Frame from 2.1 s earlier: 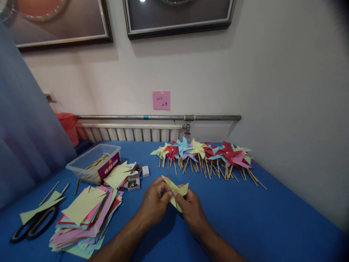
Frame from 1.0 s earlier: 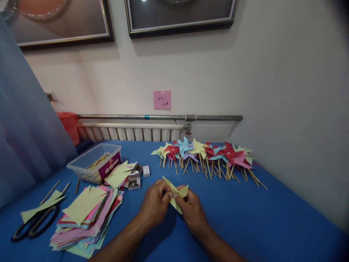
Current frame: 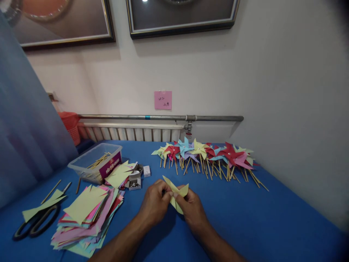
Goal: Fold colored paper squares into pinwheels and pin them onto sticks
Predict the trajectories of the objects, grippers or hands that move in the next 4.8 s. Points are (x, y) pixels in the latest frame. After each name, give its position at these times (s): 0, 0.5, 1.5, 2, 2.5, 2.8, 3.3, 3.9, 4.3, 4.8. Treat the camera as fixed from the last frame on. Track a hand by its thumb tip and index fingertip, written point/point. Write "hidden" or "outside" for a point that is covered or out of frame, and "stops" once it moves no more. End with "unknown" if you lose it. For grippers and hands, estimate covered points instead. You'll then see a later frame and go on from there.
left hand: (169, 191)/(168, 196) (169, 191)/(168, 196) (168, 192)/(167, 195) (175, 189)/(170, 192) (176, 196)/(174, 194) (174, 196)/(175, 194) (174, 195)/(175, 195) (175, 193)/(174, 195) (174, 195)/(174, 197) (178, 196)/(178, 197)
right hand: (171, 191)/(173, 193) (171, 191)/(173, 192) (171, 193)/(174, 193) (173, 191)/(175, 191) (171, 195)/(173, 190) (171, 195)/(174, 189) (171, 194)/(173, 188) (173, 192)/(168, 187) stops

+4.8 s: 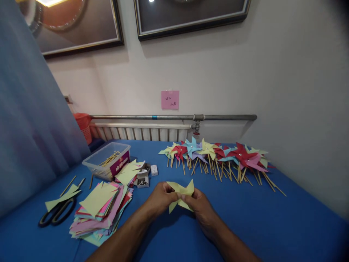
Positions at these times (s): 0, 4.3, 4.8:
pale yellow paper pinwheel: (181, 195) (186, 187) (188, 186)
left hand: (186, 195)/(186, 196) (175, 190)/(172, 196) (171, 192)/(171, 196)
right hand: (179, 191)/(176, 187) (185, 185)/(185, 182) (187, 183)/(187, 180)

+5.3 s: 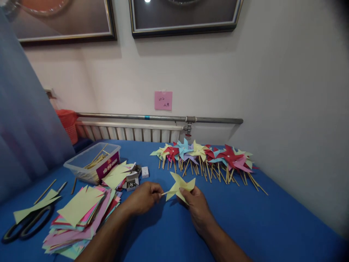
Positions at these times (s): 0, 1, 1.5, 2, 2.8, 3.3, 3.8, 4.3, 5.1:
pale yellow paper pinwheel: (180, 188) (180, 188) (179, 188) (177, 190) stops

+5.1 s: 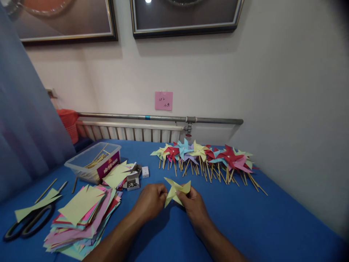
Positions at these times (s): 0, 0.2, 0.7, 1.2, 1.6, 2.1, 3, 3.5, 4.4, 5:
pale yellow paper pinwheel: (177, 191) (177, 191) (176, 190) (177, 190) (177, 190) (177, 190) (177, 190) (177, 190) (177, 191) (171, 177)
left hand: (163, 194)/(165, 200) (163, 194)/(165, 199) (164, 194)/(166, 200) (164, 195)/(167, 200) (165, 195)/(167, 200) (164, 195)/(167, 200) (165, 195)/(167, 200) (165, 195)/(167, 200) (164, 198)/(166, 204) (168, 190)/(165, 191)
right hand: (176, 190)/(177, 189) (177, 190)/(177, 189) (176, 190)/(178, 189) (176, 189)/(177, 187) (175, 188)/(176, 185) (176, 188)/(175, 183) (175, 189)/(175, 183) (176, 188)/(175, 183) (177, 185)/(175, 184) (183, 179)/(180, 186)

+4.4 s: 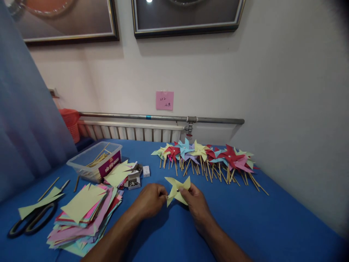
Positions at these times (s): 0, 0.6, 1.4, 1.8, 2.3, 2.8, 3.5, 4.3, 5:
pale yellow paper pinwheel: (178, 190) (172, 176) (173, 176) (170, 169) (170, 170) (163, 174) (166, 172) (172, 169) (172, 170)
left hand: (165, 197)/(166, 203) (169, 189)/(166, 190) (174, 192)/(169, 191) (175, 185)/(170, 186) (157, 172)/(155, 171) (154, 169)/(152, 171) (160, 174)/(159, 177) (166, 182)/(162, 187) (171, 186)/(165, 193)
right hand: (178, 184)/(176, 184) (184, 179)/(181, 185) (178, 182)/(178, 188) (166, 203)/(169, 210) (168, 201)/(171, 210) (166, 208)/(170, 217) (167, 205)/(171, 214) (168, 200)/(173, 209) (168, 201)/(173, 210)

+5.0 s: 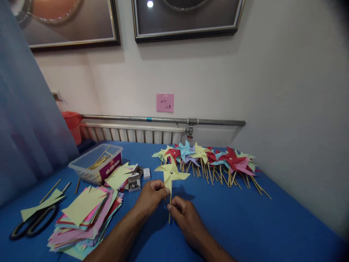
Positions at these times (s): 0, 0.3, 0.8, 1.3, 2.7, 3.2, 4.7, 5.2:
left hand: (171, 189)/(165, 196) (172, 191)/(168, 196) (155, 175)/(155, 180) (164, 184)/(161, 191) (164, 184)/(163, 190) (169, 187)/(164, 193) (169, 189)/(165, 195) (155, 174)/(154, 176)

